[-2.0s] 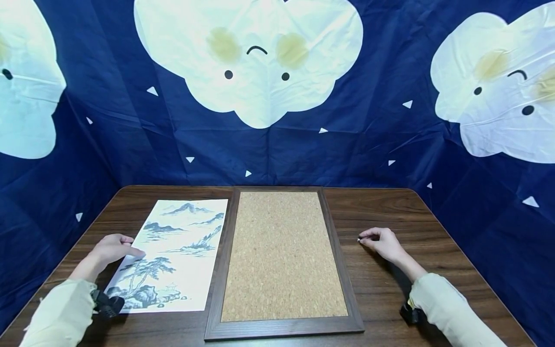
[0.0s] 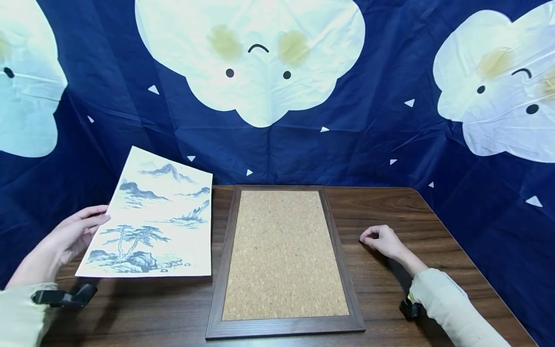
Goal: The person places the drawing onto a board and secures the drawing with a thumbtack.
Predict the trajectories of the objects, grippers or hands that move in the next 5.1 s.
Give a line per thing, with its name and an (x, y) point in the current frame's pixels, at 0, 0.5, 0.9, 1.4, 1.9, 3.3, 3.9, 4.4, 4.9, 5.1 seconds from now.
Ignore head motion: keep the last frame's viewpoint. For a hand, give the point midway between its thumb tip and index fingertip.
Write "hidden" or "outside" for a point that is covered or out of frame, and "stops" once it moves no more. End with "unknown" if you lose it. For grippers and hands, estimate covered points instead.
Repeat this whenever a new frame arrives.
ink landscape drawing on white paper: (199, 242) (228, 235) (253, 229) (277, 240) (283, 245) stops
small metal thumbtack: (361, 240) (356, 236) (353, 235) (352, 234) (349, 235) (347, 231) (333, 228) (324, 228) (319, 220) (317, 219)
right hand: (355, 240) (351, 235) (348, 234) (347, 234) (343, 234) (341, 230) (328, 227) (318, 227) (312, 219) (310, 218)

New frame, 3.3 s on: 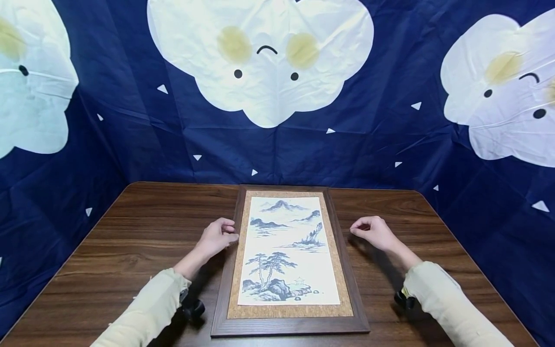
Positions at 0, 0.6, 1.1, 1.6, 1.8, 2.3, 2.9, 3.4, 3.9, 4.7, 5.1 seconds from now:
small metal thumbtack: (351, 232) (338, 229) (329, 229) (324, 220) (322, 220) (314, 215) (304, 208) (294, 203) stops
right hand: (345, 231) (332, 228) (322, 228) (317, 219) (314, 219) (308, 215) (297, 208) (288, 204) unknown

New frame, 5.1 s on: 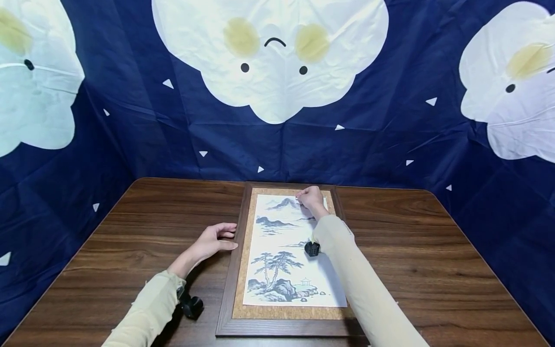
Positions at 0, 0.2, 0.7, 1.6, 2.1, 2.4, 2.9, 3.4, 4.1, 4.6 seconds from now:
right hand: (291, 198) (291, 197) (291, 197) (291, 197) (291, 198) (291, 198) (290, 198) (297, 197) (337, 212) (369, 224)

